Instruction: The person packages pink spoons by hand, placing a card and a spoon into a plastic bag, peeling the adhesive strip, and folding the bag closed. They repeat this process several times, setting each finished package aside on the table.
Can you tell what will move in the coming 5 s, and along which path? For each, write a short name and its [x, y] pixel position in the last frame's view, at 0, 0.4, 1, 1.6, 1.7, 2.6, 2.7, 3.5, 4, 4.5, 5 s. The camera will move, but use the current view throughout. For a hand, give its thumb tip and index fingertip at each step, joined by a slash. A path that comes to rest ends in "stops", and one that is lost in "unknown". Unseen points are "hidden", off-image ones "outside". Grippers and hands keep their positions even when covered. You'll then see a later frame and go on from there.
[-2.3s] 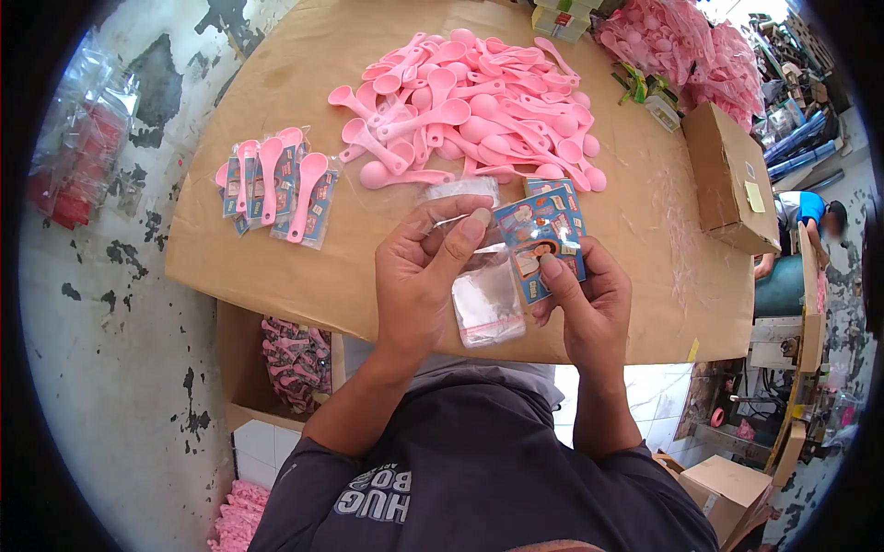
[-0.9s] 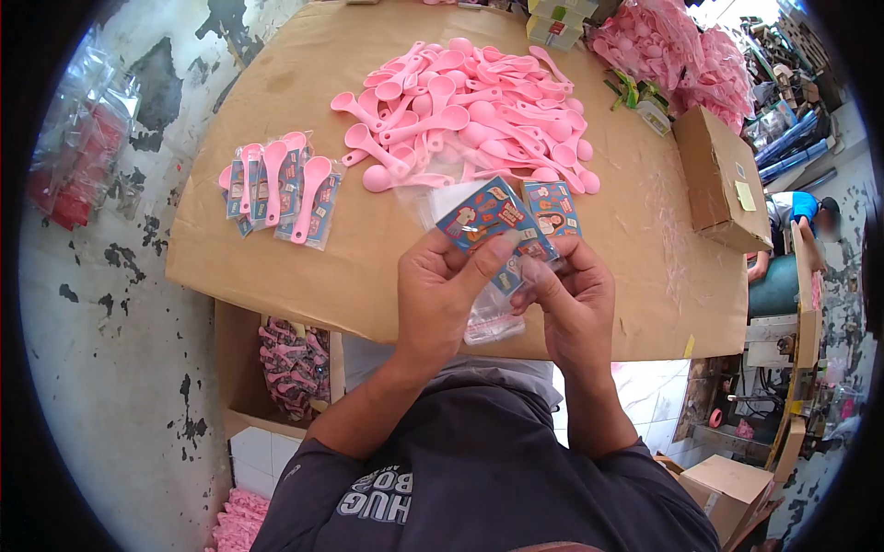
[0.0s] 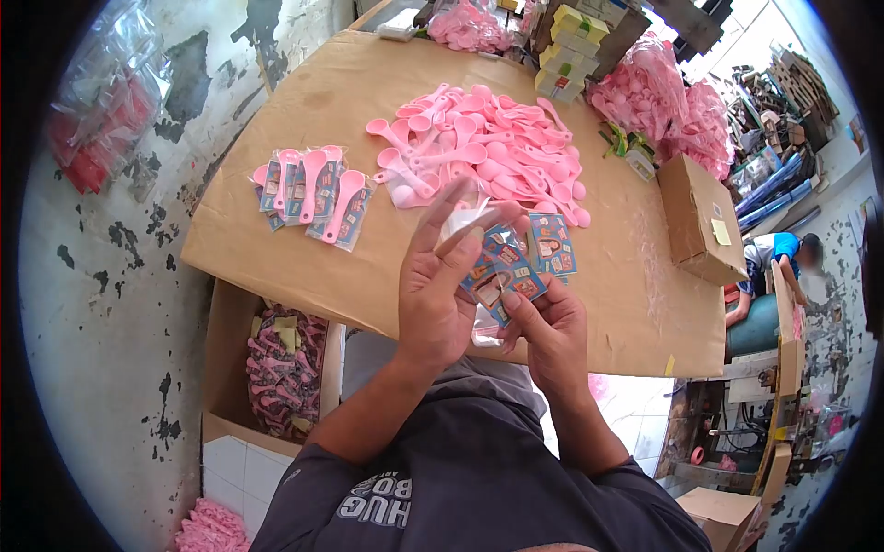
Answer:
blue printed card: [497, 272] [490, 257] [452, 271] [456, 245] [447, 236] [447, 235] [456, 240] [458, 149] [419, 229] [332, 321] [333, 318]
clear plastic bag: [470, 241] [480, 247] [467, 283] [462, 260] [454, 246] [451, 243] [462, 248] [471, 164] [431, 244] [350, 335] [344, 329]
left hand: [471, 231]/[462, 175] [491, 266]/[493, 223] [446, 237]/[438, 178] [468, 226]/[482, 203] [457, 210]/[468, 192] [443, 201]/[450, 187] [450, 206]/[459, 191] [443, 111]/[447, 117] [393, 190]/[409, 182] [300, 296]/[326, 261] [311, 279]/[338, 260]
right hand: [513, 290]/[511, 289] [509, 273]/[505, 268] [483, 285]/[493, 288] [480, 283]/[516, 258] [484, 281]/[508, 259] [601, 303]/[609, 290] [597, 300]/[605, 285] [598, 285]/[599, 266] [602, 283]/[601, 272] [606, 282]/[603, 277] [532, 179]/[533, 153]

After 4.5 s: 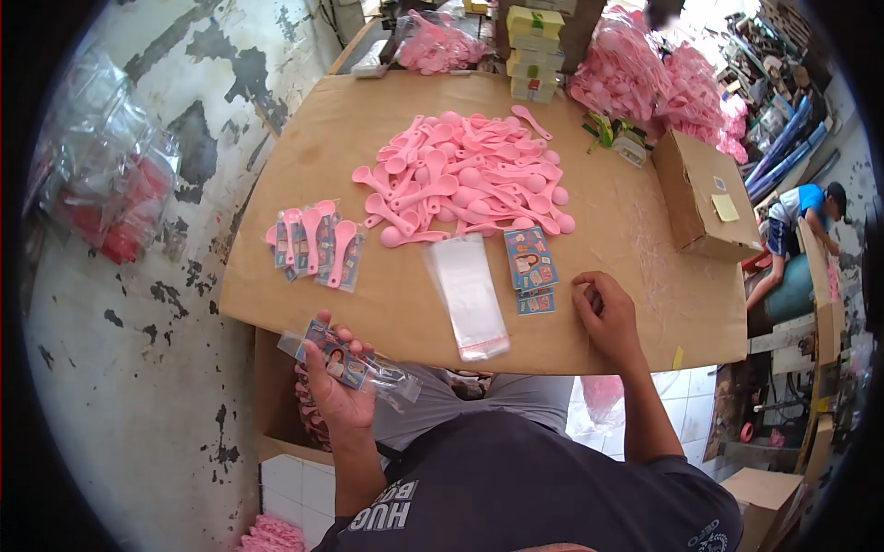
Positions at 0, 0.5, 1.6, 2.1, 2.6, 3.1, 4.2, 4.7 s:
blue printed card: [333, 355] [338, 351] [418, 284] [476, 315] [456, 300] [511, 312] [507, 342] [501, 348]
clear plastic bag: [348, 364] [347, 359] [426, 294] [479, 323] [466, 311] [513, 311] [513, 331] [509, 337]
pink plastic spoon: hidden hidden [455, 313] [468, 305] [452, 288] hidden hidden hidden
left hand: [304, 340]/[324, 309] [314, 324]/[336, 305] [390, 265]/[420, 234] [466, 286]/[493, 267] [442, 257]/[480, 245] [472, 289]/[489, 260] [512, 332]/[515, 277] [506, 332]/[506, 282]
right hand: [587, 288]/[585, 283] [494, 204]/[490, 179] [500, 337]/[499, 319] [507, 343]/[528, 309] [536, 313]/[533, 294] [527, 309]/[532, 281] [540, 285]/[543, 274] [602, 264]/[610, 254]

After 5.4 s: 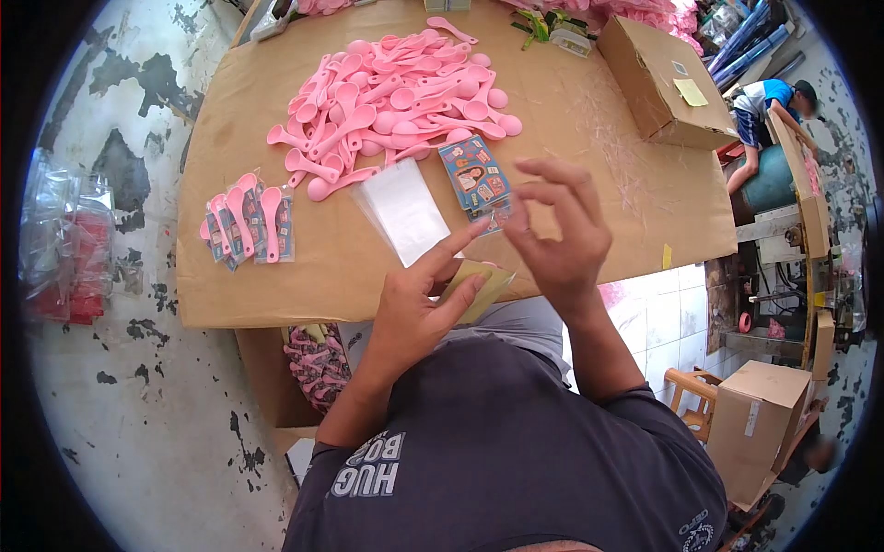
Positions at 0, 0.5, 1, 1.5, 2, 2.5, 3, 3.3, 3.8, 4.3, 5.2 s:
blue printed card: [477, 288] [456, 270] [463, 263] [474, 277] [477, 265] [261, 207] stops
clear plastic bag: [481, 273] [458, 264] [463, 262] [474, 275] [479, 265] [261, 206] stops
pink plastic spoon: hidden hidden [465, 230] [476, 323] [350, 256] [259, 202] stops
clear plastic bag: hidden hidden hidden hidden hidden [407, 230] [403, 228] [405, 231] [417, 238] [408, 236] [389, 222]
blue printed card: [474, 171] [474, 171] [474, 171] [474, 171] [474, 171] [474, 171] [474, 171] [474, 171] [474, 171] [478, 166] [456, 235]
left hand: [475, 278]/[473, 220] [441, 243]/[449, 224] [442, 240]/[447, 216] [427, 249]/[433, 239] [444, 278]/[441, 241] [265, 251]/[261, 220] [396, 268]/[398, 255] [418, 272]/[417, 254] [414, 234]/[427, 223] [403, 234]/[405, 225] [394, 218]/[397, 204]
right hand: [515, 203]/[519, 189] [612, 205]/[609, 203] [489, 231]/[482, 220] [507, 243]/[491, 243] [467, 257]/[489, 203] [443, 282]/[446, 254] [440, 253]/[447, 244] [455, 229]/[457, 217] [472, 223]/[483, 207] [493, 171]/[511, 178] [474, 246]/[470, 240]

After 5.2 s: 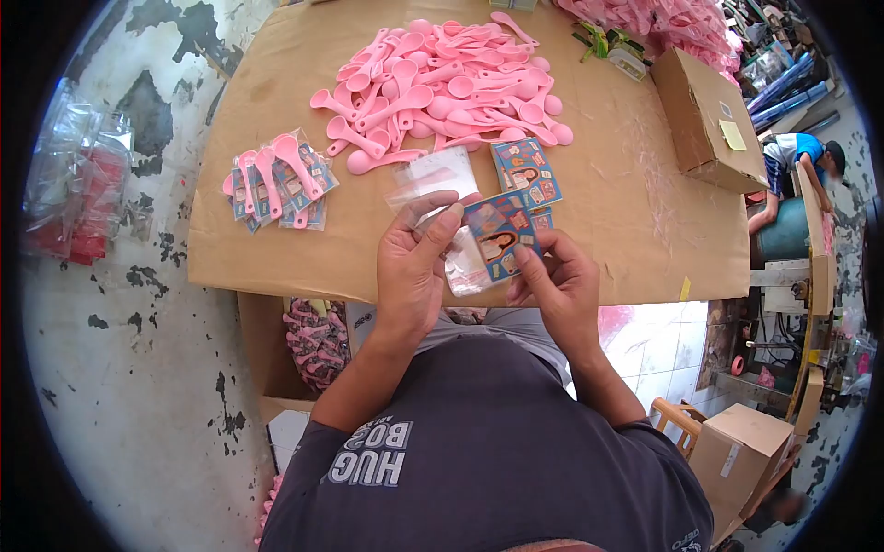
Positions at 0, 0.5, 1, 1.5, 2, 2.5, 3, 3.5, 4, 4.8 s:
clear plastic bag: [439, 210] [444, 220] [441, 216] [448, 219] [452, 204] [457, 209] [405, 227] [436, 246] [466, 243] [460, 241]
blue printed card: [503, 235] [492, 252] [482, 240] [478, 237] [469, 213] [467, 211] [433, 249] [457, 260] [483, 255] [456, 233]
left hand: [447, 206]/[450, 192] [464, 213]/[466, 191] [437, 225]/[458, 206] [464, 231]/[489, 226] [490, 233]/[504, 214] [482, 240]/[499, 223] [396, 227]/[394, 172] [405, 222]/[381, 149] [443, 217]/[439, 153] [456, 240]/[467, 179]
right hand: [521, 249]/[516, 242] [523, 259]/[524, 252] [514, 248]/[515, 241] [518, 243]/[515, 233] [530, 234]/[519, 219] [515, 238]/[506, 226] [470, 255]/[464, 239] [481, 263]/[474, 248] [502, 258]/[498, 248] [466, 252]/[487, 228]

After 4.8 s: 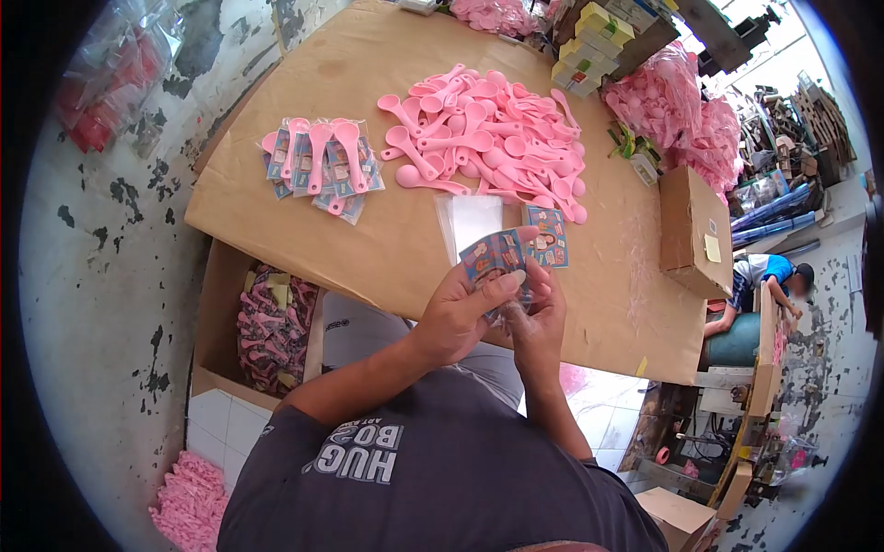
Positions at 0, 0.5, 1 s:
clear plastic bag: [497, 276] [439, 255] [419, 257]
blue printed card: [496, 268] [436, 239] [411, 241]
left hand: [512, 272]/[525, 227] [439, 222]/[457, 197] [399, 211]/[423, 198]
right hand: [498, 286]/[518, 272] [490, 313]/[488, 305] [577, 173]/[577, 151]

